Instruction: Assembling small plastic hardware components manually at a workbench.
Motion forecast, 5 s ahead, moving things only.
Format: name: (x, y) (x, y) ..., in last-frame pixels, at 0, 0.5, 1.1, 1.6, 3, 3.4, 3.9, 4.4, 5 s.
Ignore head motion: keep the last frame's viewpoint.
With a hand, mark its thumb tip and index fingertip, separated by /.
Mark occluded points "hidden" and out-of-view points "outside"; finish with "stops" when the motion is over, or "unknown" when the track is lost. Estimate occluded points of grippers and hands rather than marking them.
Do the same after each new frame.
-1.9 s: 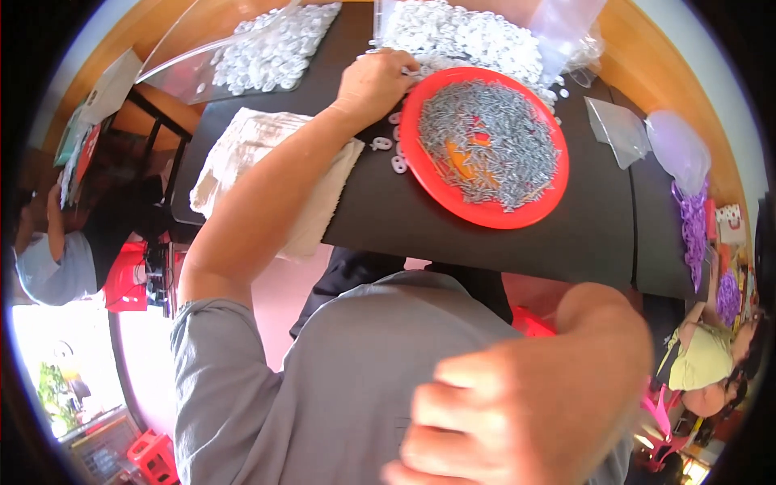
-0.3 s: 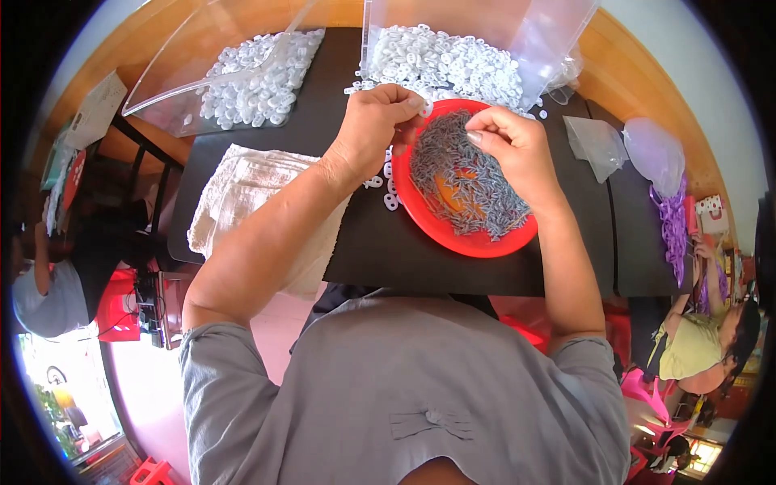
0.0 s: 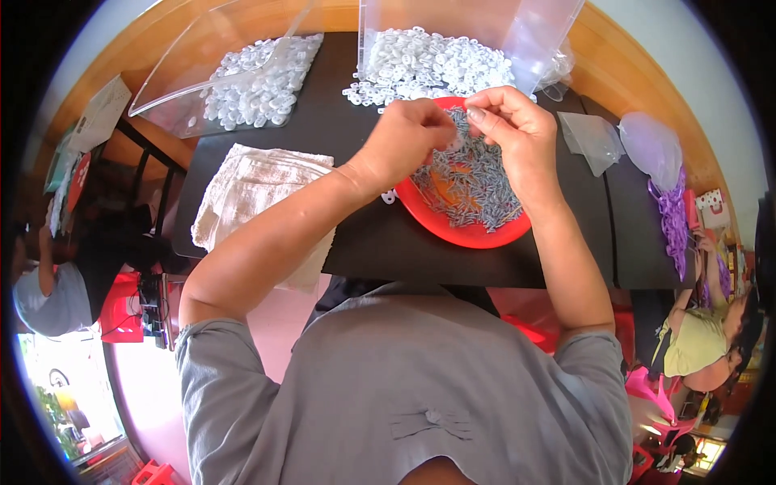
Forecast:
white two-hole plastic cap: (456, 142) (451, 176) stops
left hand: (454, 124)/(448, 133) (455, 106)/(460, 116) (375, 79)/(372, 81) (388, 114)/(379, 108) (395, 97)/(408, 99) (427, 112)/(438, 114) (443, 113)/(448, 120) (445, 107)/(448, 116) (453, 119)/(452, 127)
right hand: (473, 112)/(469, 108) (472, 111)/(468, 103) (467, 135)/(466, 130) (462, 141)/(463, 136) (408, 111)/(418, 100) (454, 117)/(454, 116) (463, 119)/(461, 111) (476, 115)/(471, 108) (472, 121)/(475, 119)

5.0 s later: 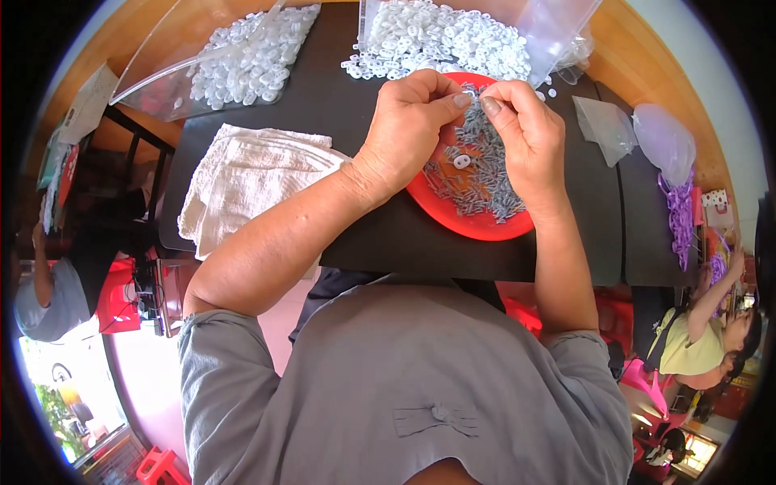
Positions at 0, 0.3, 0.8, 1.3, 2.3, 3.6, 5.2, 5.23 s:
white plastic base piece: (468, 95) (468, 94) (469, 101) (464, 103) (460, 106) (458, 106) (443, 73) (446, 74)
left hand: (466, 98)/(464, 106) (466, 101)/(462, 107) (467, 106)/(459, 111) (458, 102)/(455, 107) (452, 105)/(450, 110) (454, 105)/(449, 110) (427, 75)/(440, 81) (429, 76)/(441, 82)
right hand: (487, 101)/(491, 99) (489, 102)/(493, 99) (486, 106)/(489, 103) (477, 107)/(476, 105) (479, 113)/(473, 104) (471, 108)/(464, 100) (432, 131)/(430, 128) (436, 129)/(435, 126)

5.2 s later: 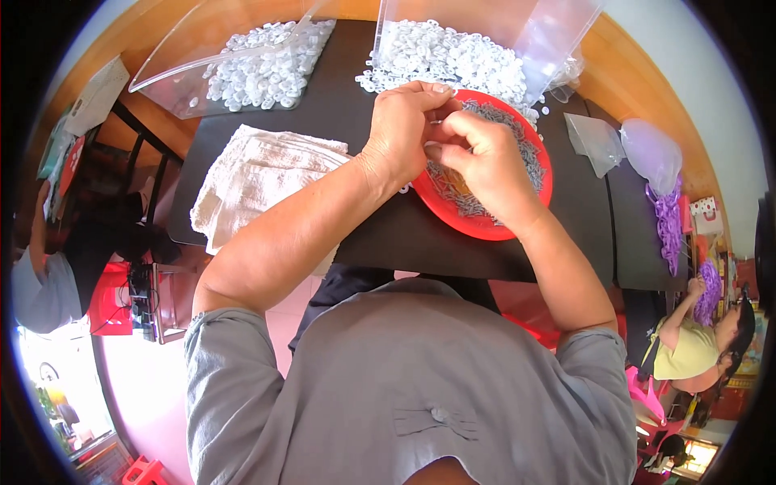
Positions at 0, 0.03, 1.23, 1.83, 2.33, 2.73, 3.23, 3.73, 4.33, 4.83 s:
white two-hole plastic cap: hidden hidden (471, 106) (486, 104) (485, 101) (480, 102) (472, 106) (487, 117) (481, 127) (477, 119)
white plastic base piece: (451, 90) (454, 90) (463, 106) (464, 103) (467, 103) (466, 103) (467, 108) (485, 120) (478, 129) (473, 122)
left hand: (437, 90)/(448, 97) (439, 92)/(449, 98) (460, 108)/(462, 116) (461, 106)/(459, 114) (463, 104)/(463, 113) (461, 105)/(460, 114) (459, 108)/(459, 116) (488, 121)/(483, 105) (492, 143)/(487, 125) (487, 138)/(482, 119)
right hand: (441, 141)/(440, 138) (445, 139)/(445, 137) (479, 108)/(480, 107) (494, 107)/(487, 95) (491, 108)/(487, 92) (488, 109)/(484, 96) (479, 112)/(476, 102) (501, 115)/(485, 122) (493, 122)/(481, 138) (492, 116)/(476, 126)

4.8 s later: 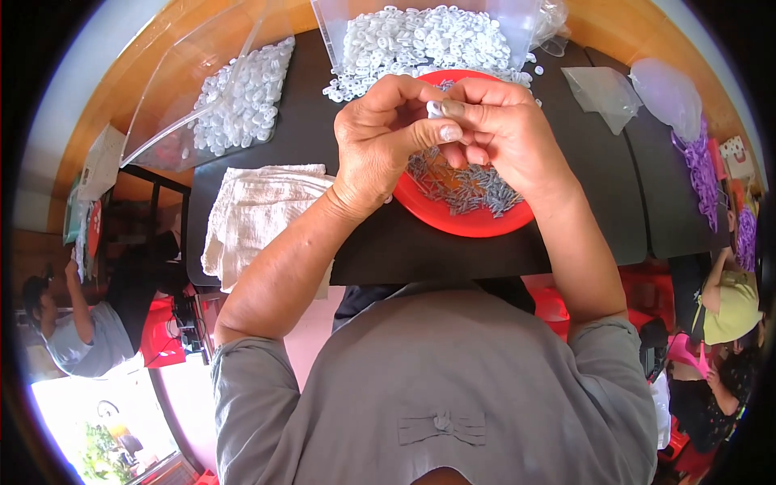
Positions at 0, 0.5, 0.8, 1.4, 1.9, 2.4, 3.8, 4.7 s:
white two-hole plastic cap: (434, 109) (438, 122) (436, 125) (438, 114) (437, 120) (435, 119) hidden hidden
left hand: (453, 126)/(440, 107) (455, 138)/(441, 120) (462, 148)/(445, 124) (451, 137)/(440, 107) (453, 142)/(440, 116) (450, 132)/(432, 114) (278, 35)/(268, 36) (378, 117)/(374, 104)
right hand: (452, 100)/(440, 115) (452, 111)/(455, 128) (448, 112)/(453, 131) (454, 101)/(448, 120) (452, 106)/(449, 125) (451, 107)/(442, 121) (470, 98)/(468, 84) (446, 138)/(436, 131)

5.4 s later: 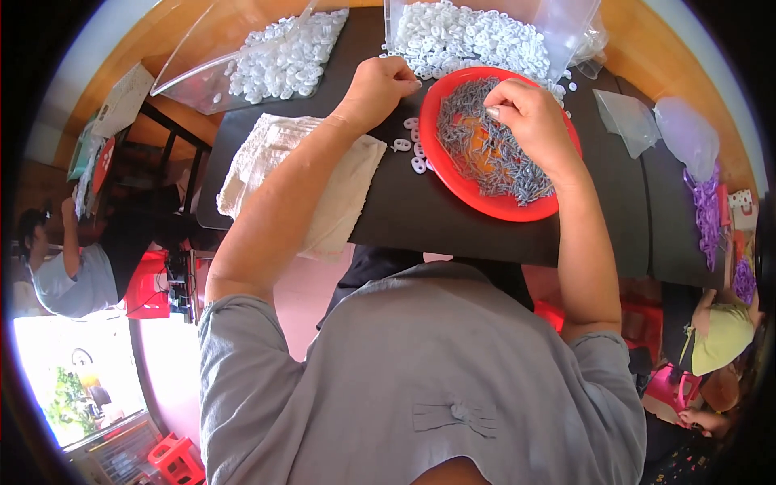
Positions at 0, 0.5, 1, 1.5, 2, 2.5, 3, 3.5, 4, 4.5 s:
small white plastic piece: (418, 84) (497, 88) (487, 98) (486, 90) (483, 88) (495, 99) (494, 98) (476, 83) (469, 75) (489, 91)
left hand: (416, 87)/(409, 87) (483, 84)/(487, 93) (477, 87)/(481, 101) (478, 81)/(481, 96) (476, 80)/(477, 88) (484, 93)/(485, 103) (487, 96)/(488, 103) (472, 87)/(473, 92) (458, 73)/(467, 78) (484, 90)/(484, 98)
right hand: (497, 110)/(497, 107) (507, 90)/(501, 81) (505, 98)/(500, 90) (499, 96)/(500, 93) (493, 95)/(487, 95) (505, 97)/(491, 85) (507, 102)/(491, 84) (500, 113)/(487, 89) (484, 109)/(477, 101) (512, 98)/(500, 85)

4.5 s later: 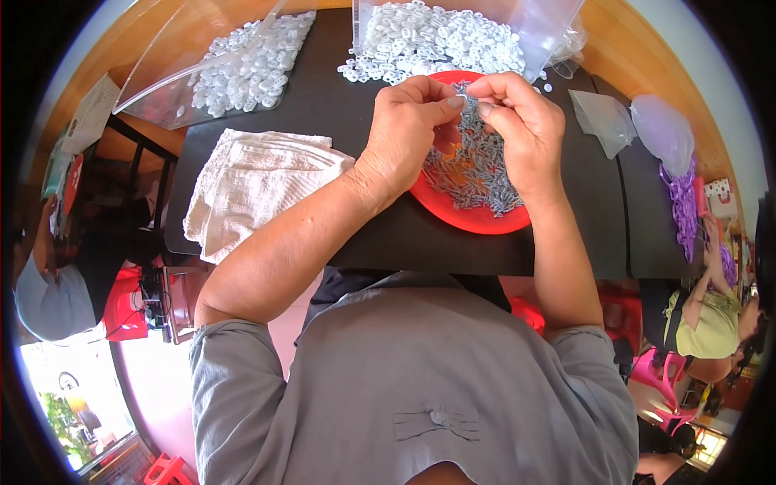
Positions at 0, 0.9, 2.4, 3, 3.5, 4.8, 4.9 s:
left hand: (458, 98)/(457, 106) (460, 102)/(461, 109) (454, 101)/(452, 109) (449, 99)/(447, 108) (405, 59)/(408, 67) stops
right hand: (488, 105)/(476, 92) (484, 108)/(474, 95) (483, 104)/(474, 97) (469, 105)/(460, 99) (428, 177)/(426, 166) (398, 217)/(394, 199) (399, 225)/(396, 206)

